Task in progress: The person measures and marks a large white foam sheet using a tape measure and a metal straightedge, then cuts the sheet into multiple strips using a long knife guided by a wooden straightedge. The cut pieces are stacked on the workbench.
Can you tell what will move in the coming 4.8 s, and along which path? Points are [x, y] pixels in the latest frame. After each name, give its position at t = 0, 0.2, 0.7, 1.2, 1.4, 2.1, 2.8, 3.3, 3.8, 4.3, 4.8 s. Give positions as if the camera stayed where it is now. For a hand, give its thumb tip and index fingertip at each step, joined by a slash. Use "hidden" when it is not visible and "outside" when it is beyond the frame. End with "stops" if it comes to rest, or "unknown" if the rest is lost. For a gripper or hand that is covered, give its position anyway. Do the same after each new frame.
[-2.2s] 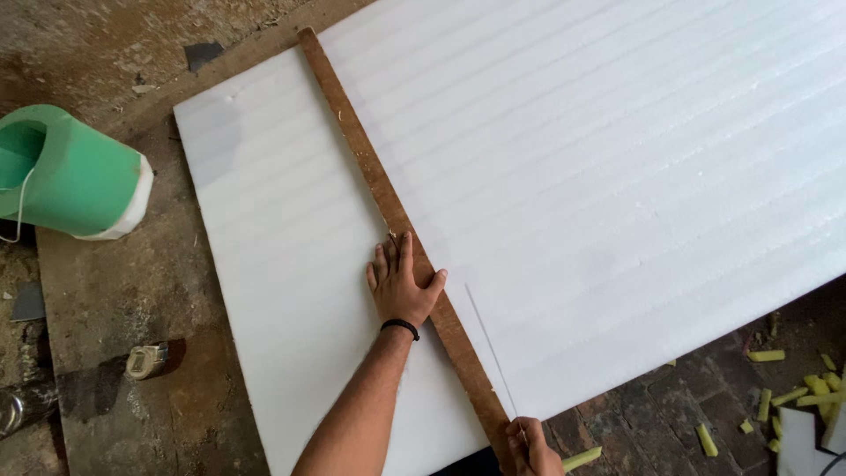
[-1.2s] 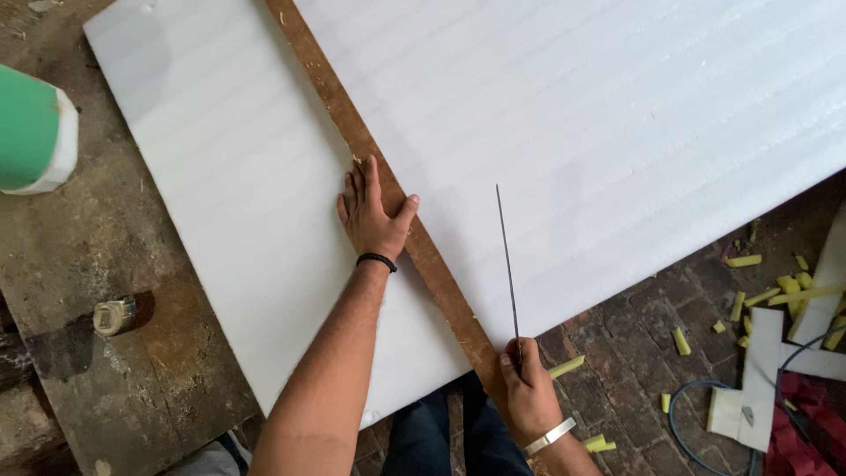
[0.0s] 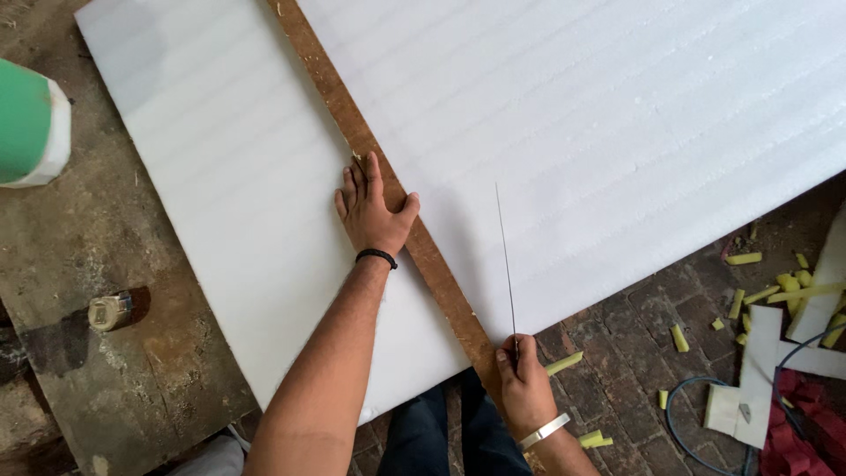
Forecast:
long wooden straightedge: [391, 192] [391, 188] [373, 183] [368, 191] [363, 178] [358, 171] [382, 217] [429, 270] [421, 254] [495, 242] [529, 195]
long metal knife blade: [506, 270] [513, 262] [425, 178] [337, 61] outside [294, 17] [424, 258] [486, 337] [574, 359] [553, 319] [612, 258]
white foam strip: hidden hidden hidden hidden hidden hidden hidden hidden [261, 256] [309, 240] [254, 230]
left hand: [414, 196]/[371, 153] [412, 193]/[370, 153] [378, 202]/[335, 113] [378, 206]/[327, 119] [380, 214]/[334, 124] [381, 217]/[339, 130] [390, 218]/[350, 135] [445, 313]/[404, 221] [444, 380]/[445, 384] [372, 406]/[387, 384] [349, 456]/[325, 450]
right hand: [499, 349]/[503, 346] [519, 350]/[526, 348] [471, 246]/[469, 231] [366, 124]/[368, 94] [330, 63]/[324, 35] [336, 74]/[315, 43] [460, 319]/[445, 280] [527, 419]/[514, 372] outside/[593, 447] [603, 394]/[591, 391] [644, 325]/[636, 332]

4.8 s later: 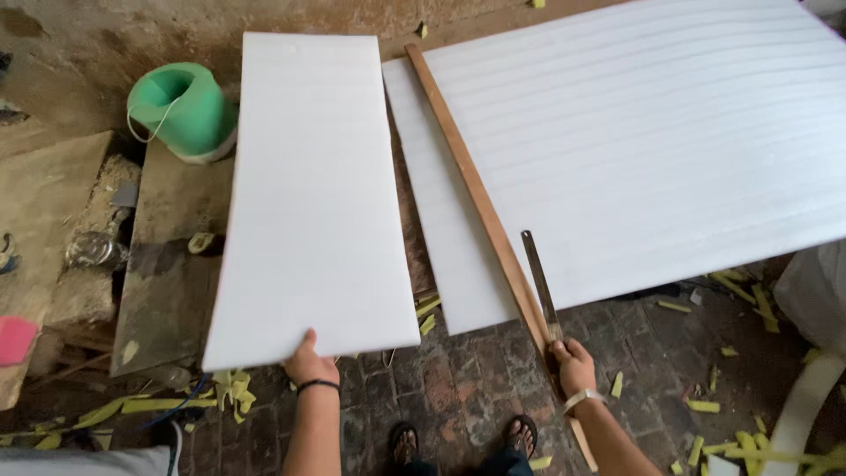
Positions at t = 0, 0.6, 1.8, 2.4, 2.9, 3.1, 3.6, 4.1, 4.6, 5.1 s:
long wooden straightedge: [492, 225] [501, 196] [530, 192] [537, 196] [538, 194] [537, 197] [520, 179] [514, 177] [512, 179] [501, 170]
long metal knife blade: [541, 284] [545, 258] [595, 270] [596, 246] [601, 246] [598, 247] [583, 261] [575, 267] [574, 278] [608, 173]
left hand: [308, 331]/[293, 332] [370, 274]/[355, 264] [525, 214]/[505, 191] [543, 212]/[530, 192] [546, 214]/[531, 190] [546, 213]/[531, 190] [536, 213]/[523, 189] [536, 210]/[522, 187] [533, 211]/[521, 188] [521, 159]/[499, 134]
right hand: [556, 343]/[550, 351] [553, 317]/[550, 327] [593, 328]/[582, 333] [590, 295]/[583, 304] [593, 295]/[586, 305] [591, 295]/[585, 305] [580, 315]/[578, 316] [576, 323]/[577, 323] [572, 335]/[573, 339] [582, 231]/[587, 223]

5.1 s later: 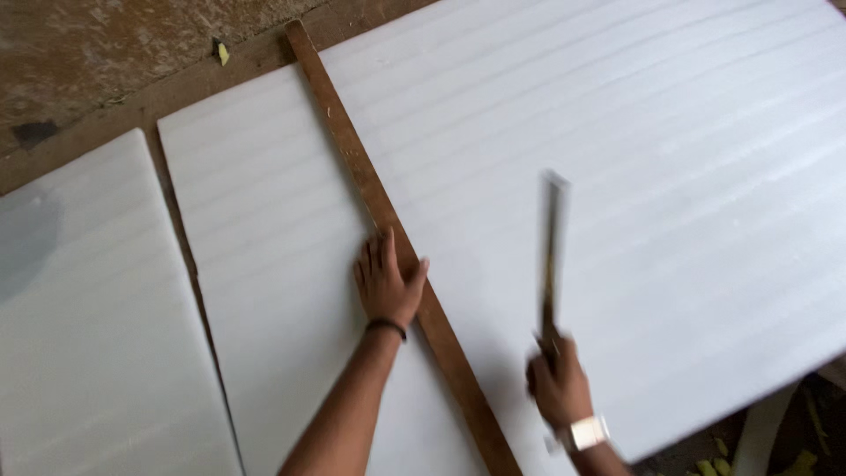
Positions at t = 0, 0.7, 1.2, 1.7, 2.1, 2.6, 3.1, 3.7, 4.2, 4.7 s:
long wooden straightedge: [406, 258] [409, 247] [408, 250] [407, 263] [436, 271] [469, 354] [471, 355] [469, 348] [439, 300] [417, 273]
long metal knife blade: [551, 258] [405, 121] [402, 121] [443, 146] [587, 374] [540, 401] [557, 405] [557, 402] [542, 338] [403, 177]
left hand: [430, 258]/[389, 224] [434, 257]/[391, 217] [437, 257]/[395, 218] [428, 261]/[391, 221] [440, 219]/[393, 183] [465, 392]/[433, 356] [470, 389]/[452, 354] [473, 388]/[455, 352] [453, 320]/[411, 269] [435, 301]/[399, 231]
right hand: [537, 357]/[541, 337] [408, 189]/[430, 178] [402, 190]/[428, 171] [435, 217]/[449, 221] [581, 469]/[590, 475] outside outside outside [571, 452]/[564, 438] [438, 247]/[442, 214]

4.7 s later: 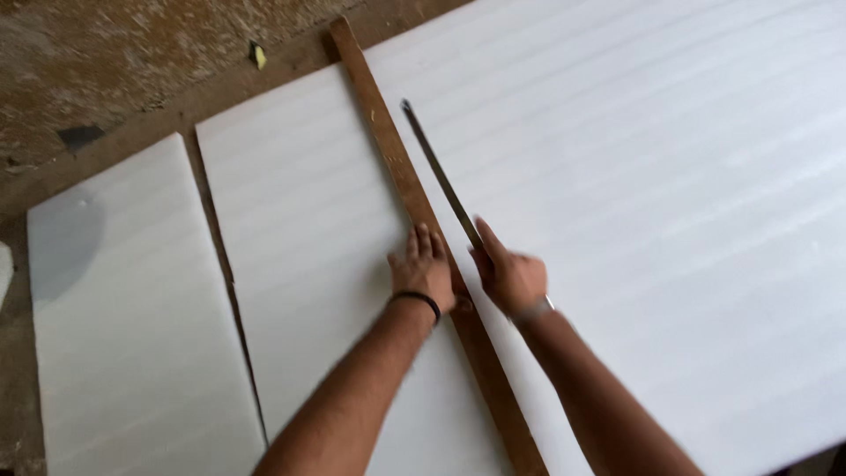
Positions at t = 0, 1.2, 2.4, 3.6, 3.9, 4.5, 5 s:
long wooden straightedge: [449, 275] [440, 285] [480, 340] [470, 341] [470, 341] [570, 333] [645, 280]
long metal knife blade: [440, 175] [405, 168] [546, 456] outside [483, 445] [639, 439] [663, 347]
white foam strip: hidden hidden [356, 383] [356, 383] [356, 383] [317, 393] [337, 423]
left hand: [467, 306]/[432, 230] [458, 329]/[433, 265] [486, 363]/[452, 278] [494, 420]/[449, 361] outside/[462, 454] outside/[378, 458] outside
right hand: [473, 250]/[480, 215] [431, 220]/[420, 188] outside outside outside outside [724, 429]/[727, 423]

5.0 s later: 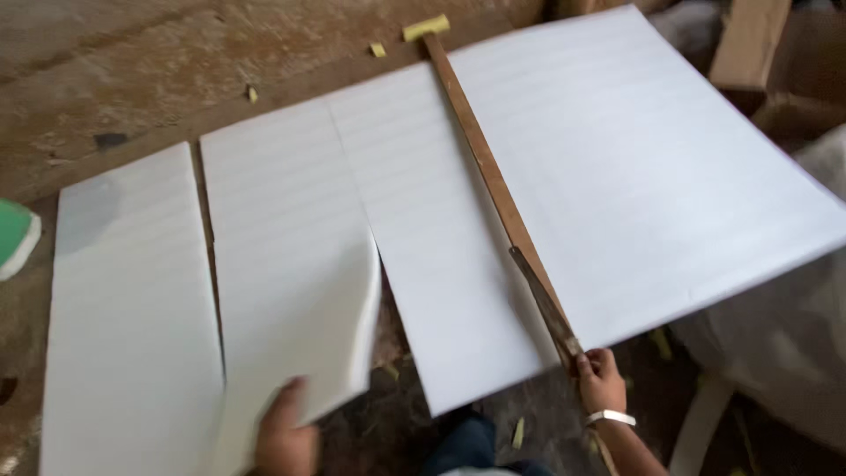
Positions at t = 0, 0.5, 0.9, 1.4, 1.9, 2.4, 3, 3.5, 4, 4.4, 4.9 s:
long wooden straightedge: [518, 235] [551, 229] [547, 227] [529, 214] [561, 224] [504, 235] [479, 217] [472, 209] [468, 212] [468, 209] [480, 220]
long metal knife blade: [545, 299] [579, 289] [579, 303] [562, 275] [599, 310] [545, 305] [521, 326] [509, 330] [548, 322] [544, 316] [547, 302]
large white foam sheet: [568, 205] [568, 205] [581, 192] [565, 189] [541, 196] [536, 203] stops
white foam strip: [288, 264] [288, 240] [268, 229] stops
left hand: [292, 417]/[295, 381] [332, 391]/[318, 349] [415, 339]/[402, 367] [399, 343]/[392, 361] [365, 351]/[361, 372] [413, 370]/[385, 359] [500, 244]/[475, 214] [493, 246]/[469, 216] unknown
right hand: [581, 356]/[587, 357] [608, 348]/[610, 351] [620, 360]/[623, 363] [600, 324]/[602, 327] [640, 369]/[639, 376] [577, 371]/[576, 370] [555, 385]/[558, 387] [548, 394]/[550, 397] [562, 396]/[561, 400] [563, 383]/[564, 386] [570, 371]/[569, 375]

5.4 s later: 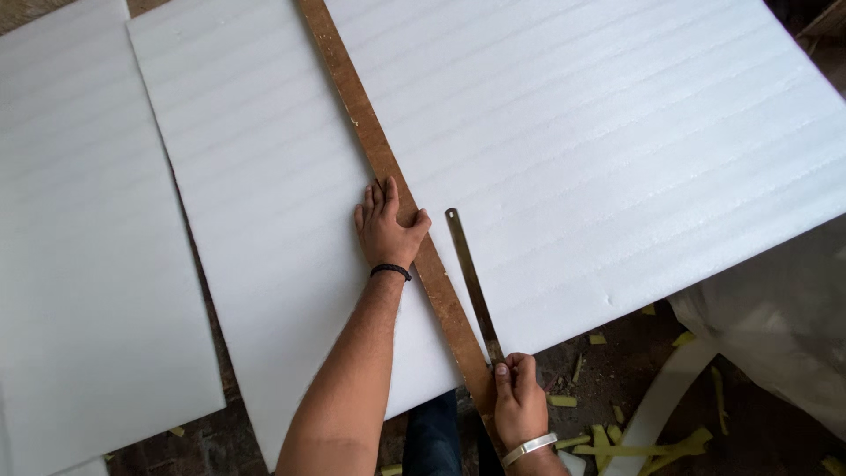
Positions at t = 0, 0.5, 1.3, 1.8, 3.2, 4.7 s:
long wooden straightedge: [398, 192] [388, 183] [387, 180] [392, 182] [386, 162] [424, 245]
long metal knife blade: [473, 286] [473, 300] [470, 299] [521, 245] outside [470, 310]
left hand: [424, 212]/[391, 178] [424, 224]/[392, 187] [418, 223]/[389, 186] [415, 199]/[389, 173] [414, 253]/[386, 179] [466, 331]/[436, 251]
right hand: [503, 364]/[505, 368] [504, 378]/[509, 378] [500, 380]/[505, 378] [527, 341]/[527, 327] [354, 45]/[343, 18] [503, 367]/[493, 331]

